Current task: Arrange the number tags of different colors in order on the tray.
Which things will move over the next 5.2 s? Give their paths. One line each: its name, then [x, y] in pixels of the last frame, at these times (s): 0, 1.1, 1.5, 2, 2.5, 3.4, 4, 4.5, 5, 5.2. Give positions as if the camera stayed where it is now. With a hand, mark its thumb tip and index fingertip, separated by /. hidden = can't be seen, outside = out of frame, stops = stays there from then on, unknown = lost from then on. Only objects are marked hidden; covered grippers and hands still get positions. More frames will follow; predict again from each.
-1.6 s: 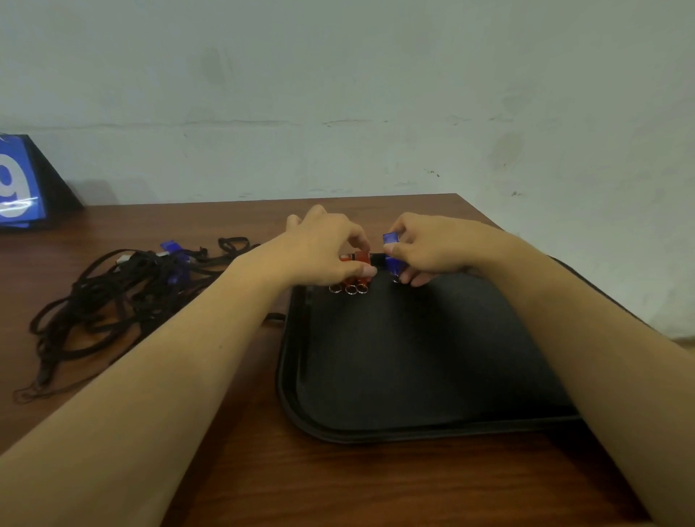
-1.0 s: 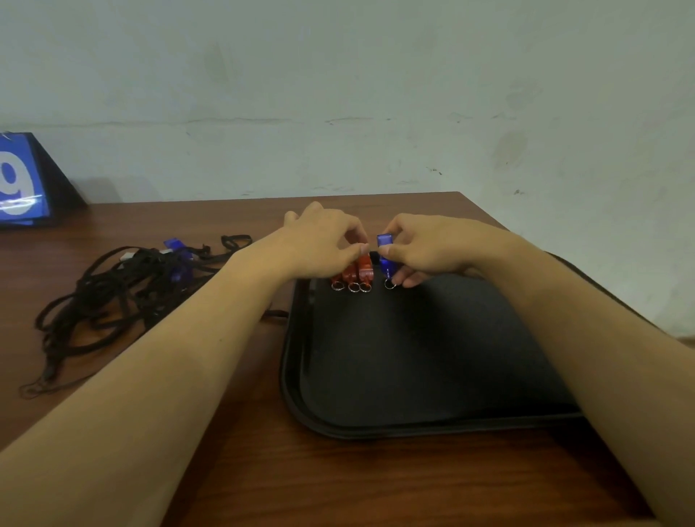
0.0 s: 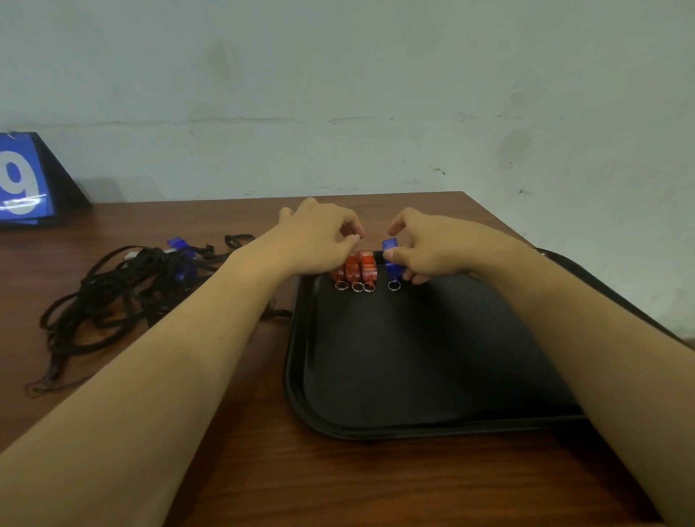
black whistle: [132, 255] [132, 255] [132, 255] [132, 255] [132, 255] hidden hidden [134, 256] [108, 230] [117, 208]
blue whistle: [179, 246] [179, 246] [179, 246] [179, 246] [179, 246] [179, 246] [179, 246] [183, 246] [186, 191] [200, 161]
left hand: [358, 230]/[365, 231] [349, 227]/[360, 229] [348, 226]/[360, 230] [349, 229]/[360, 230] [345, 224]/[357, 228] [93, 268]/[110, 254] [108, 227]/[123, 230] [139, 256]/[143, 243] [116, 233]/[114, 218] [130, 212]/[127, 204]
right hand: [385, 250]/[390, 236] [379, 253]/[394, 259] [382, 257]/[391, 249] [380, 255]/[386, 247] [397, 251]/[392, 244] [233, 233]/[239, 230] [153, 232]/[183, 236] [168, 244]/[180, 237] [174, 182]/[181, 176] [187, 152]/[198, 146]

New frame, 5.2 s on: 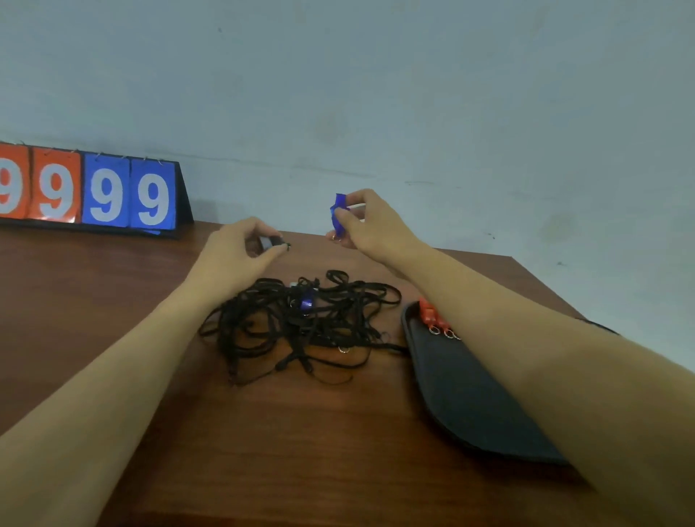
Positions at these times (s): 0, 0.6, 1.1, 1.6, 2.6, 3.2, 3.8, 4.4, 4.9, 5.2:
black whistle: [271, 242] [459, 263] [479, 288] [492, 299] [513, 323] [501, 318] [495, 319] [485, 317] [480, 319] [481, 321]
blue whistle: [339, 215] [525, 240] [505, 285] [510, 291] [506, 290] [506, 294] [506, 297] stops
left hand: [286, 248]/[280, 241] [477, 275]/[471, 261] [496, 287]/[494, 276] [504, 300]/[501, 277] [519, 318]/[514, 304] [508, 315]/[502, 301] [502, 316]/[495, 302] [496, 310]/[489, 296] [489, 308]/[488, 300] [494, 312]/[491, 292]
right hand: [339, 210]/[342, 204] [523, 234]/[523, 228] [500, 294]/[508, 284] [502, 288]/[511, 285] [500, 292]/[509, 287] [500, 291]/[510, 288] [501, 294]/[503, 293] stops

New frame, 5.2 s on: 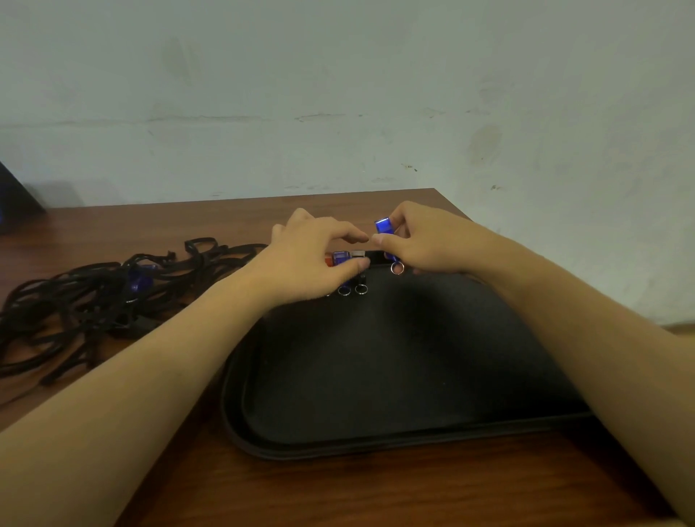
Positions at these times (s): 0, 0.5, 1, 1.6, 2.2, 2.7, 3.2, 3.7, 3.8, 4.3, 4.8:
blue whistle: [387, 238] [387, 238] [375, 245] [371, 256] [374, 256] [373, 260] [372, 261] [373, 266] [373, 266] [374, 273] [374, 273]
left hand: [367, 255]/[369, 231] [370, 262]/[365, 235] [309, 215]/[315, 227] [284, 211]/[293, 223] [223, 217]/[233, 213] [202, 232]/[203, 214] [226, 227]/[202, 225] [164, 241]/[178, 231] [170, 248]/[178, 247] [141, 228]/[139, 220] [125, 248]/[136, 253]
right hand: [373, 235]/[385, 233] [373, 236]/[387, 232] [364, 244]/[373, 236] [365, 252]/[368, 246] [368, 252]/[372, 245] [368, 250]/[373, 251] [367, 253]/[375, 254] [366, 252]/[370, 251] [365, 252]/[369, 247] [357, 230]/[355, 221] [259, 227]/[262, 224]

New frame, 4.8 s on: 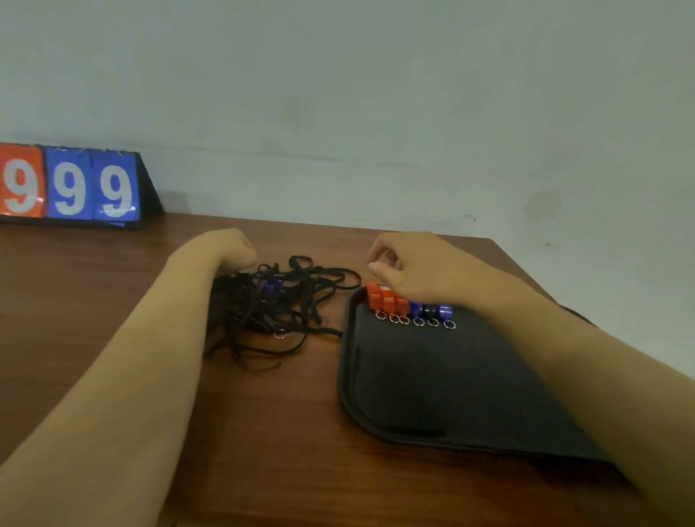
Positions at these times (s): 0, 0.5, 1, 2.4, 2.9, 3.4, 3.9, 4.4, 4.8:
black whistle: hidden hidden [254, 275] [388, 252] [481, 301] [473, 314] [468, 312] [463, 313] [460, 312]
blue whistle: [270, 286] [270, 286] [272, 289] [462, 251] [490, 289] [487, 295] stops
left hand: [249, 259]/[252, 264] [245, 266]/[257, 271] [252, 267]/[250, 276] [388, 245]/[385, 245] [496, 294]/[481, 284] [488, 304]/[479, 292] [485, 294]/[463, 292] [479, 296]/[461, 289] [473, 302]/[465, 281]
right hand: [371, 262]/[368, 259] [298, 269]/[281, 260] [291, 278]/[263, 279] [452, 246]/[454, 233] [472, 283]/[486, 279] [471, 290]/[481, 289] [469, 289]/[483, 288] [469, 289]/[480, 286] [469, 289]/[483, 294]

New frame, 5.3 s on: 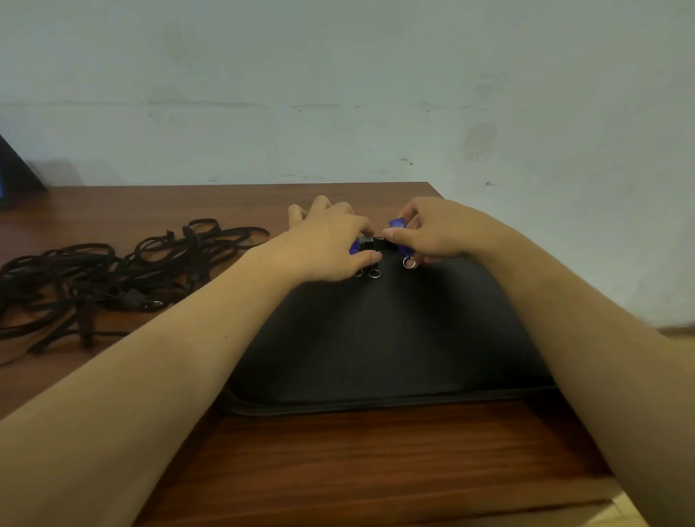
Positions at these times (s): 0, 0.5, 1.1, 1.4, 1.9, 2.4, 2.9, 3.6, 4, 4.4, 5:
blue whistle: [401, 237] [397, 230] [385, 238] [385, 238] [385, 246] [388, 248] [386, 252] stops
bundle of black lanyards: [112, 279] [112, 279] [112, 279] [112, 279] [112, 279] [112, 279] [112, 279] [112, 279] [112, 279] [112, 279] [126, 290]
left hand: [381, 252]/[373, 228] [346, 184]/[343, 189] [241, 204]/[241, 216] [245, 208]/[243, 221] [256, 216]/[252, 227] [255, 214]/[252, 227] [256, 217]/[253, 231] [265, 216]/[267, 225] [199, 227]/[209, 232] [135, 282]/[147, 268] [109, 314]/[119, 282]
right hand: [380, 229]/[396, 233] [379, 217]/[390, 219] [369, 240]/[381, 232] [373, 234]/[382, 234] [373, 236]/[382, 237] [379, 238]/[392, 251] [376, 235]/[398, 260] [364, 217]/[383, 227] [301, 270]/[323, 272] [288, 286]/[307, 290] [303, 268]/[312, 280]

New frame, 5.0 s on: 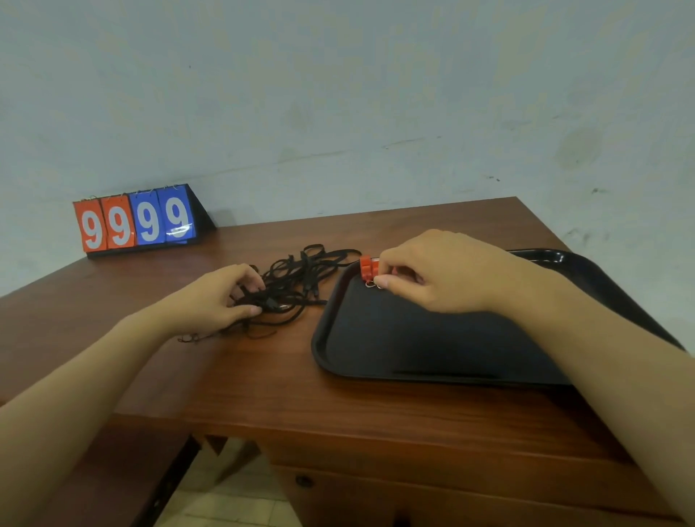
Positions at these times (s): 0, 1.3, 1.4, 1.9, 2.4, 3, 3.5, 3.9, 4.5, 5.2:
black whistle: [249, 301] hidden hidden [275, 244] [362, 272] [373, 271] [415, 237] [465, 233] [476, 256] [476, 263]
bundle of black lanyards: [271, 291] [261, 289] [262, 290] [236, 292] stops
left hand: [258, 310]/[264, 289] [254, 271]/[264, 268] [255, 270]/[265, 259] [281, 249]/[281, 235] [371, 284]/[364, 266] [375, 286]/[366, 255] [307, 288]/[313, 277] [312, 289]/[313, 286] [310, 294]/[314, 284] [309, 295]/[313, 284]
right hand: [379, 278]/[388, 287] [395, 270]/[398, 281] [395, 271]/[398, 281] [397, 267]/[401, 276] [378, 264]/[373, 256] [380, 262]/[372, 256] [416, 247]/[420, 231] [457, 235]/[462, 225] [475, 253]/[477, 261] [474, 255]/[484, 268]

